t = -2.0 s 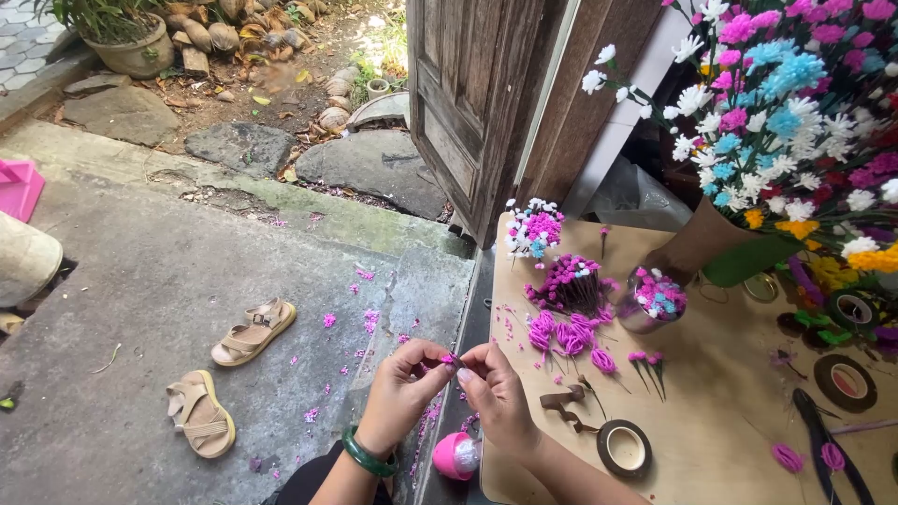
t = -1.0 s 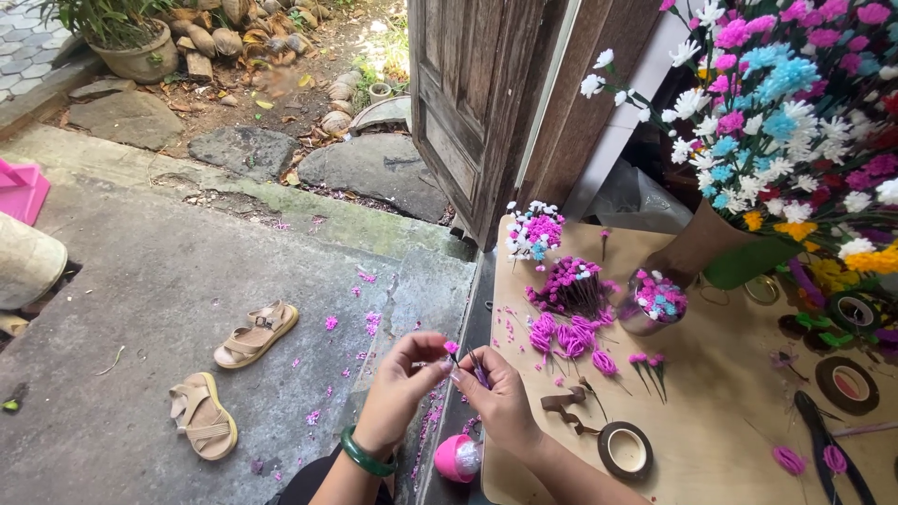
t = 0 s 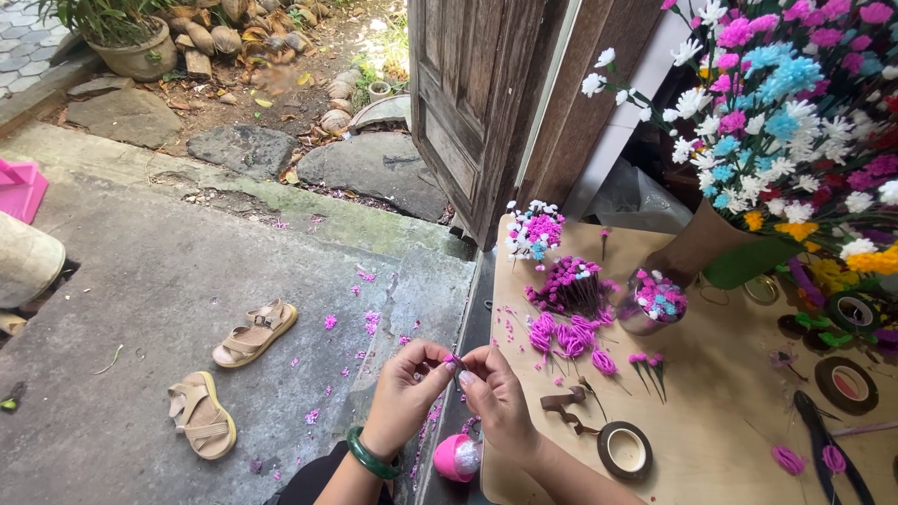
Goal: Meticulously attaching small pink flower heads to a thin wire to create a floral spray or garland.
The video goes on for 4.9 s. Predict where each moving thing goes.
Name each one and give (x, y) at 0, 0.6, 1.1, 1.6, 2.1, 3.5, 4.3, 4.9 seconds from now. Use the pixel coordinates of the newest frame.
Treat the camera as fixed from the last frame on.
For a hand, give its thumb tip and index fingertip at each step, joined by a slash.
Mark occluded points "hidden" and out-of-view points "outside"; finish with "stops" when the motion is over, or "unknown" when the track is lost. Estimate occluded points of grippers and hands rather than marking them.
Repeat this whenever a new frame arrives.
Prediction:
left hand: (453, 365)/(452, 364) (444, 361)/(448, 359) (430, 347)/(424, 314) (449, 363)/(452, 358) (446, 365)/(443, 360) (460, 375)/(453, 339) (445, 360)/(445, 357) (445, 369)/(443, 369)

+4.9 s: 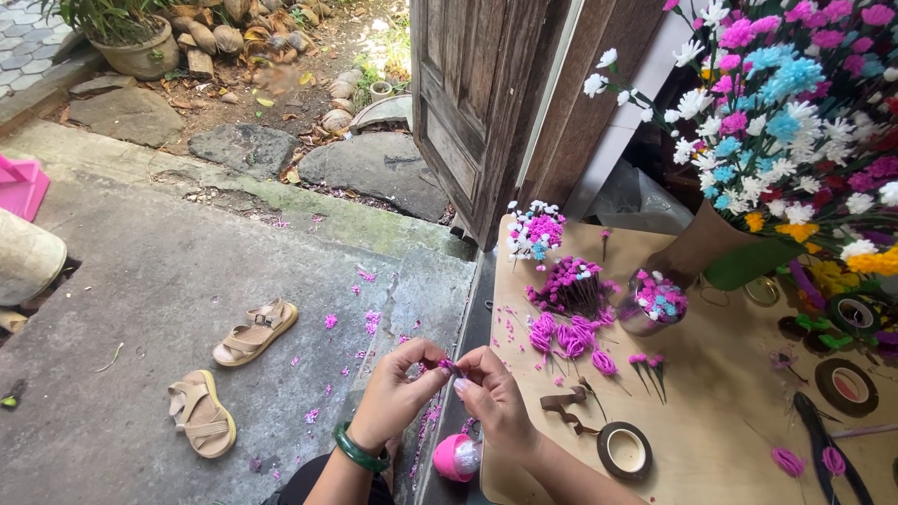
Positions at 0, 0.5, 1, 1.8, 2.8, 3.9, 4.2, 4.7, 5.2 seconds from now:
left hand: (445, 369)/(443, 369) (448, 365)/(452, 362) (433, 350)/(428, 316) (445, 365)/(442, 364) (446, 367)/(444, 360) (444, 359)/(442, 362) (445, 369)/(445, 368) (449, 365)/(449, 361) (447, 361)/(448, 355)

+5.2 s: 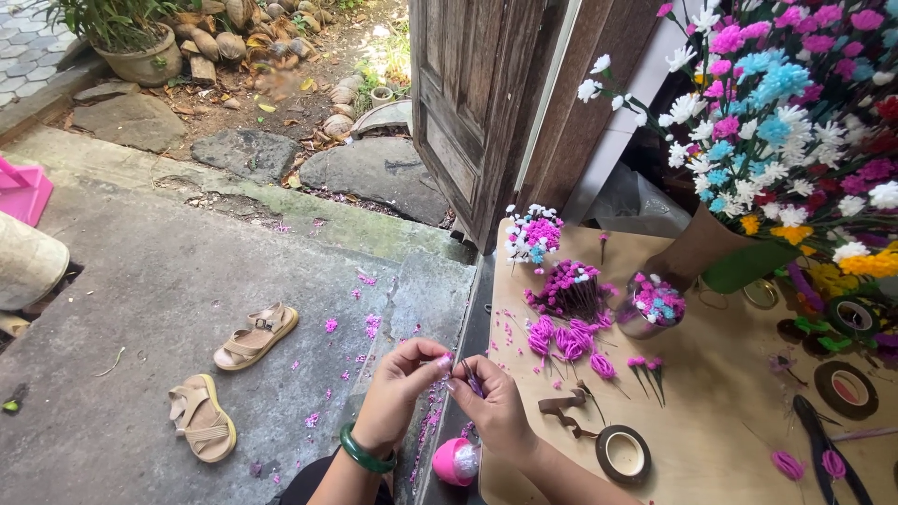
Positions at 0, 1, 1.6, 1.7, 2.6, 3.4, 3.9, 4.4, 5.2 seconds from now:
small purple thread snips: (473, 380) (462, 371) (464, 370) (469, 365) (470, 376) (471, 361) (467, 368) stops
right hand: (450, 381)/(459, 388) (463, 381)/(460, 374) (468, 375)/(462, 376) (469, 378)/(465, 363) (447, 380)/(452, 382) (474, 370)/(470, 360) (465, 379)/(463, 366) (468, 376)/(467, 369) (468, 377)/(466, 372)

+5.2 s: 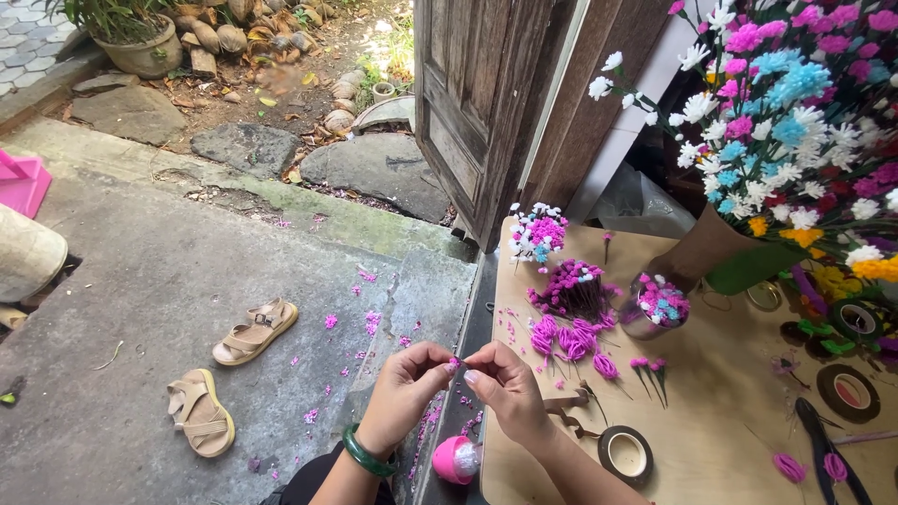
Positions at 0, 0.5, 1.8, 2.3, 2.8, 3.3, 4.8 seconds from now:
small pink flower on wire stem: (453, 362) (455, 359) (466, 350) (458, 351) (463, 346) (461, 351) (459, 362)
small purple thread snips: (469, 368) (469, 367) (493, 365) (490, 364) (494, 360) (486, 362) (477, 362)
left hand: (454, 365)/(457, 371) (456, 360)/(457, 367) (466, 359)/(478, 354) (464, 354)/(469, 352) (435, 351)/(438, 322) (463, 359)/(463, 355) (461, 369)/(463, 365)

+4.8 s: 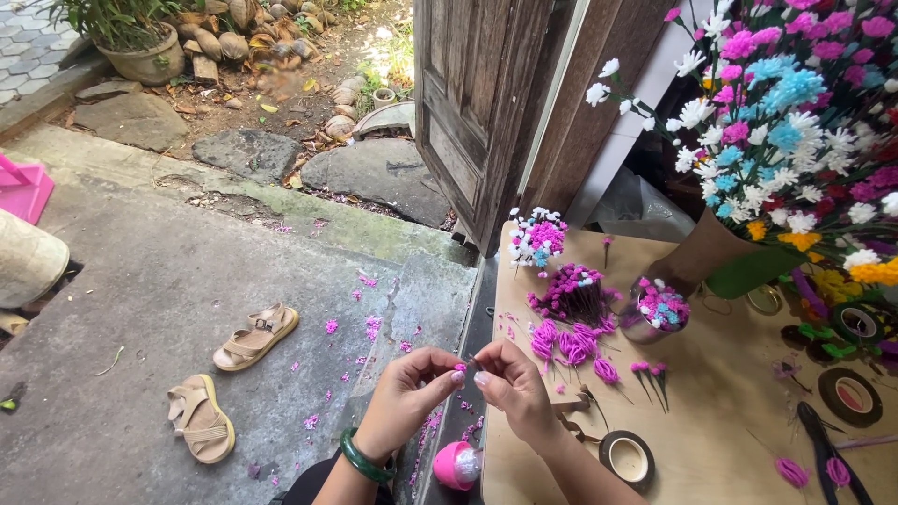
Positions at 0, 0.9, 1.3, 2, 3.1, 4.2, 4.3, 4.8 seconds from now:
small pink flower on wire stem: (460, 368) (461, 373) (461, 374) (470, 359) (469, 359) (462, 382) stops
small purple thread snips: (478, 368) (490, 379) (486, 378) (496, 371) (488, 369) (490, 383) stops
left hand: (462, 375)/(464, 371) (459, 380)/(461, 375) (457, 379)/(461, 377) (467, 365)/(476, 354) (471, 366)/(471, 358) (463, 389)/(462, 386) stops
right hand: (479, 377)/(475, 369) (476, 390)/(476, 379) (475, 385)/(475, 381) (464, 374)/(476, 379) (462, 373)/(472, 383) (478, 393)/(478, 381) (478, 392)/(478, 382) (480, 392)/(483, 387)

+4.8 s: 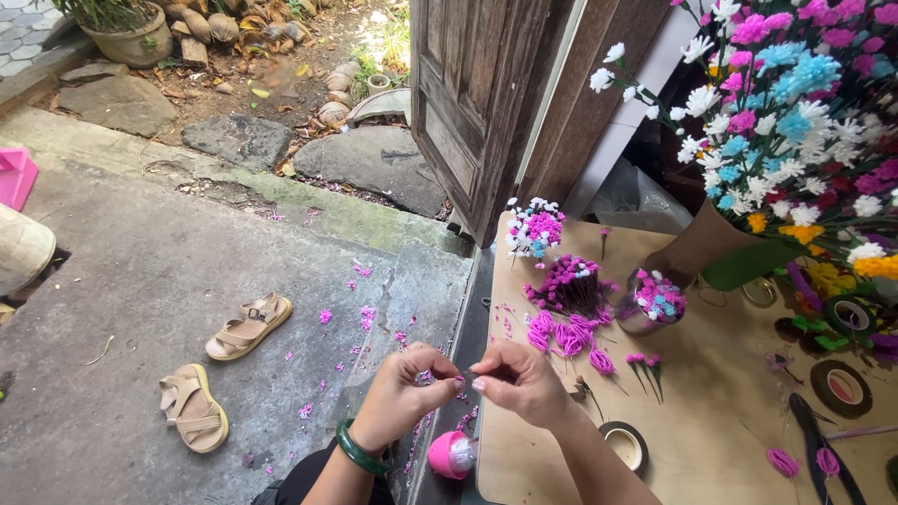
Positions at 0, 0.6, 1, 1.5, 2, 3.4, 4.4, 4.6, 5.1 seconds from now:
small pink flower on wire stem: (459, 377) (458, 376) (458, 378) (468, 346) (463, 349) (437, 316) (455, 331) (446, 329) (455, 321)
small purple thread snips: (485, 376) (487, 377) (481, 375) (495, 361) (490, 364) (507, 344) (502, 358) (499, 356) (514, 346)
left hand: (460, 384)/(457, 382) (456, 385)/(456, 382) (460, 384)/(457, 382) (467, 358)/(473, 354) (423, 327)/(425, 302) (444, 330)/(447, 318) (463, 343)/(463, 333) (454, 338)/(456, 329) (465, 329)/(470, 325)
right hand: (477, 383)/(479, 378) (472, 387)/(476, 378) (474, 381)/(476, 378) (463, 367)/(476, 371) (454, 373)/(467, 375) (482, 340)/(465, 341) (469, 349)/(475, 356) (472, 349)/(473, 364) (500, 337)/(476, 363)

